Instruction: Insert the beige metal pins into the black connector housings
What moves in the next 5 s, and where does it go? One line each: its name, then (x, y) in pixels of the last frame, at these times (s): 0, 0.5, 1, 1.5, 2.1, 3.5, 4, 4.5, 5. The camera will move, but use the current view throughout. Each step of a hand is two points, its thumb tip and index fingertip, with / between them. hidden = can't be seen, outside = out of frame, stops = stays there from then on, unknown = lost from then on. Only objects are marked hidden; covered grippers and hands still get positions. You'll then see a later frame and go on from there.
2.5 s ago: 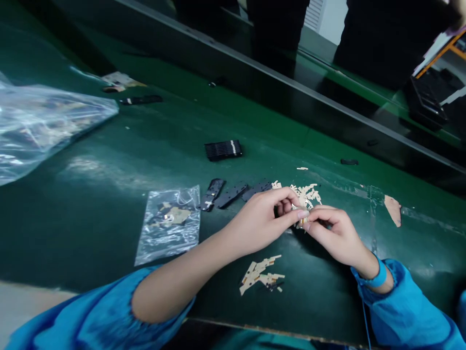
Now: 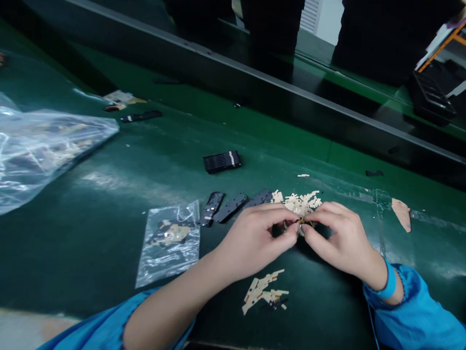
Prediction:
black plastic housing plate: (232, 207) (232, 207) (232, 207) (232, 207) (232, 207) hidden (233, 201) (296, 209) (304, 220)
small black and gold flexible contact strip: (301, 222) (303, 228) (304, 227) (308, 222) (305, 221) (306, 223) (313, 220) (315, 219) (314, 215)
left hand: (294, 222)/(301, 229) (297, 231)/(303, 238) (297, 228)/(302, 234) (301, 225)/(294, 237) (301, 226)/(303, 234) (288, 207)/(281, 216) (233, 199)/(214, 210) (299, 219)/(305, 204) (308, 234)/(307, 209)
right hand: (306, 224)/(303, 228) (308, 231)/(302, 242) (312, 224)/(306, 235) (303, 226)/(304, 218) (305, 222)/(307, 225) (305, 225)/(309, 229) (315, 221)/(314, 225) (315, 220)/(315, 224) (312, 217)/(314, 223)

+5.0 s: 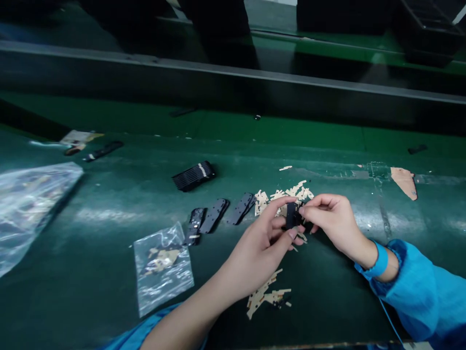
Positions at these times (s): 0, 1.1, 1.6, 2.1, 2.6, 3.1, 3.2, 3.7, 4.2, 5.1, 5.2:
right hand: (298, 211)/(303, 217) (299, 213)/(305, 218) (296, 214)/(303, 217) (297, 214)/(302, 217) (297, 217)/(302, 215) (295, 215)/(302, 217) (295, 216)/(302, 217) (296, 215)/(302, 217) (298, 219)/(301, 214) (288, 226)/(300, 215) (287, 225)/(300, 220)

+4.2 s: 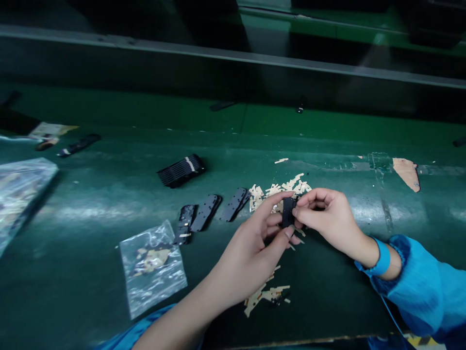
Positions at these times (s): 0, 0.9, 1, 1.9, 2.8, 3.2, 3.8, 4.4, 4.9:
black plastic housing plate: (288, 212) (284, 213) (283, 214) (267, 234) hidden hidden (252, 227) (260, 228) (339, 142)
left hand: (293, 226)/(294, 196) (291, 228)/(291, 196) (291, 230)/(293, 197) (290, 216)/(303, 196) (293, 221)/(294, 230) (294, 223)/(304, 228) (283, 214)/(298, 198) (286, 211)/(301, 195) (283, 206)/(283, 175)
right hand: (295, 215)/(298, 209) (284, 223)/(297, 211) (282, 222)/(297, 216) (290, 220)/(299, 223) (298, 208)/(307, 214) (298, 205)/(303, 198) (292, 224)/(298, 215) (290, 216)/(304, 231) (340, 139)/(343, 148)

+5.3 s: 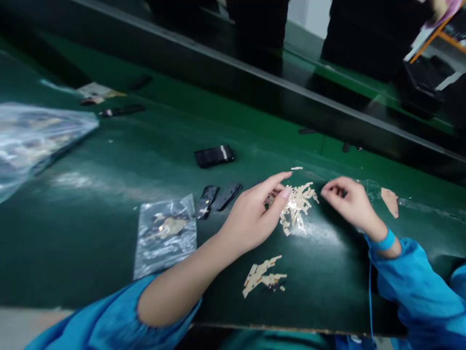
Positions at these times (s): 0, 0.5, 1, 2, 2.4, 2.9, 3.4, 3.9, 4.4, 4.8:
small black and gold flexible contact strip: hidden (289, 240) (305, 231) (304, 216) (305, 217) (304, 222) (303, 225) (299, 205) (307, 222) (306, 217)
left hand: (287, 192)/(292, 177) (301, 218)/(300, 227) (305, 255)/(288, 263) (299, 212)/(307, 223) (286, 206)/(290, 214) (301, 222)/(302, 232) (298, 222)/(302, 231) (295, 207)/(296, 213) (308, 217)/(304, 225) (304, 218)/(307, 227)
right hand: (326, 195)/(324, 195) (295, 246)/(300, 249) (308, 236)/(317, 238) (307, 217)/(303, 224) (311, 219)/(308, 227) (310, 223)/(309, 232) (307, 221)/(303, 227) (305, 213)/(314, 227) (310, 217)/(311, 218) (308, 214)/(308, 214)

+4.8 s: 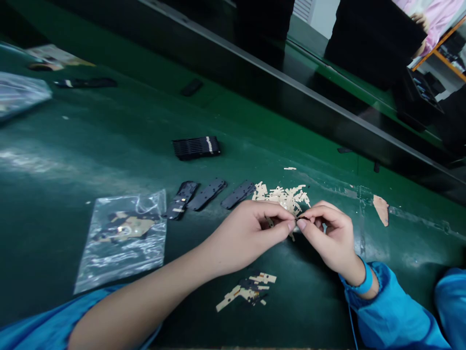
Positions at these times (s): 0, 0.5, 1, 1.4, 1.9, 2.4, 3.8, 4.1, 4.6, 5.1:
black plastic housing plate: (238, 194) (238, 194) (238, 194) (238, 194) (238, 194) (239, 192) (290, 216) stops
small black and gold flexible contact strip: (297, 224) (303, 216) (301, 217) (299, 223) (299, 226) (299, 216) (297, 211) stops
left hand: (295, 225)/(297, 235) (299, 222)/(298, 239) (301, 219)/(299, 228) (305, 223)/(296, 234) (304, 219)/(293, 233) (242, 198)/(229, 195) (288, 230)/(291, 202) (289, 232)/(292, 204) (289, 232)/(295, 205) (289, 234)/(297, 205)

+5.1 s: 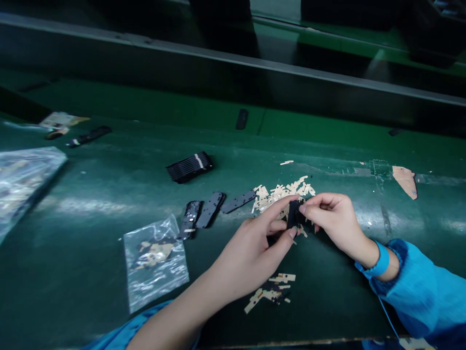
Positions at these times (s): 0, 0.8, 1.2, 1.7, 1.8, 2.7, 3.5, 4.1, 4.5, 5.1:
left hand: (296, 232)/(301, 198) (297, 230)/(299, 198) (295, 230)/(295, 199) (297, 229)/(294, 198) (297, 229)/(295, 199) (298, 230)/(298, 200) (296, 225)/(298, 197) (297, 215)/(304, 197) (295, 213)/(304, 197) (293, 215)/(303, 208)
right hand: (299, 210)/(301, 214) (299, 213)/(301, 213) (300, 213)/(302, 213) (297, 215)/(303, 213) (297, 214)/(303, 213) (297, 217)/(303, 213) (291, 220)/(300, 221) (294, 218)/(304, 224) (299, 217)/(305, 213) (307, 206)/(313, 210)

